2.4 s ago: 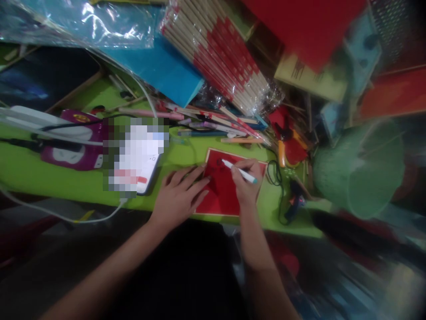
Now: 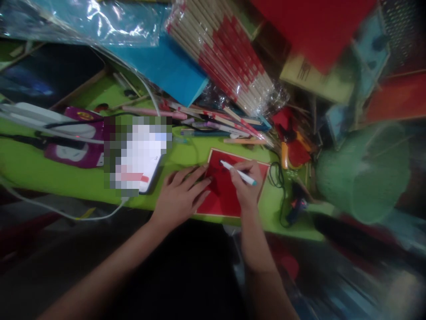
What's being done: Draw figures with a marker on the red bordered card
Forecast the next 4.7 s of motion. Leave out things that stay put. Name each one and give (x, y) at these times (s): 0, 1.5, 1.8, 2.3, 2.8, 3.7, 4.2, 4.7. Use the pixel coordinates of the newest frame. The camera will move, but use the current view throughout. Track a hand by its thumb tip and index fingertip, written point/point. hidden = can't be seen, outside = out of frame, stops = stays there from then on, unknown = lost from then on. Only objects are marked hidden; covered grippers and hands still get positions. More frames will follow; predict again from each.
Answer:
right hand: (232, 169)/(236, 171) (237, 173)/(241, 176) stops

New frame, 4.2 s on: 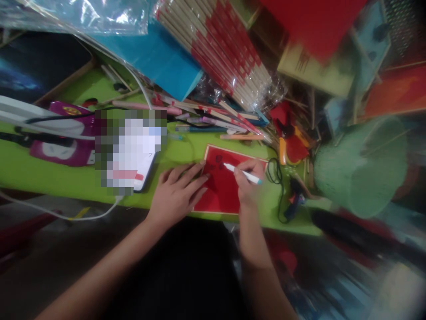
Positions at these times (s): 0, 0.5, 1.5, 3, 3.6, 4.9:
white marker with teal end: (243, 174) (243, 174) (244, 173) (240, 173) (240, 175) (234, 176)
right hand: (236, 168)/(241, 172) (237, 169)/(241, 172) (238, 168)/(243, 171) (234, 168)/(238, 171) (233, 170)/(237, 173) (224, 172)/(229, 173)

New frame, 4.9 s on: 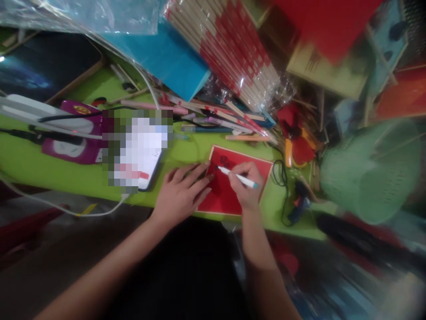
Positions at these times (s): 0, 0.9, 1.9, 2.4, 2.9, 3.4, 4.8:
white marker with teal end: (238, 177) (239, 177) (240, 176) (241, 177) (241, 177) (238, 176) (254, 172)
right hand: (229, 173)/(234, 174) (230, 173)/(235, 174) (231, 172)/(235, 173) (232, 172)/(237, 174) (232, 172)/(238, 173) (229, 172)/(234, 173) (251, 165)/(254, 167)

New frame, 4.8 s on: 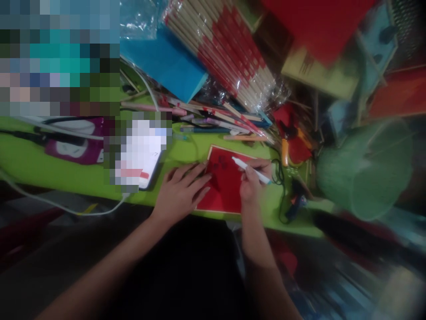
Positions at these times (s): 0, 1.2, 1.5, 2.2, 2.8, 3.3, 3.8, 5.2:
white marker with teal end: (252, 171) (257, 180) (256, 180) (256, 179) stops
left hand: (206, 185)/(209, 176) (201, 179)/(203, 168) (201, 178)/(202, 168) (201, 176)/(203, 165) (175, 143)/(187, 134) (186, 135)/(194, 132) (192, 125)/(196, 122) (194, 173)/(200, 160)
right hand: (248, 165)/(251, 167) (249, 183)/(247, 172) (248, 182)/(246, 172) stops

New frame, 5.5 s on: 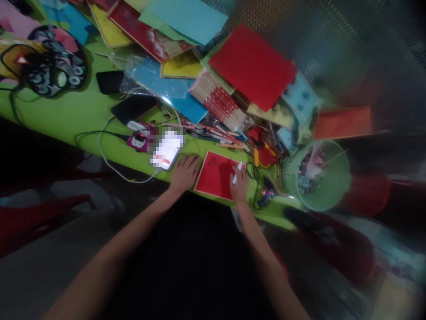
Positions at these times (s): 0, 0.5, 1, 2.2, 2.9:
left hand: (196, 167)/(201, 158) (195, 167)/(201, 158) (196, 167)/(201, 158) (197, 167)/(200, 159) (193, 179)/(195, 167)

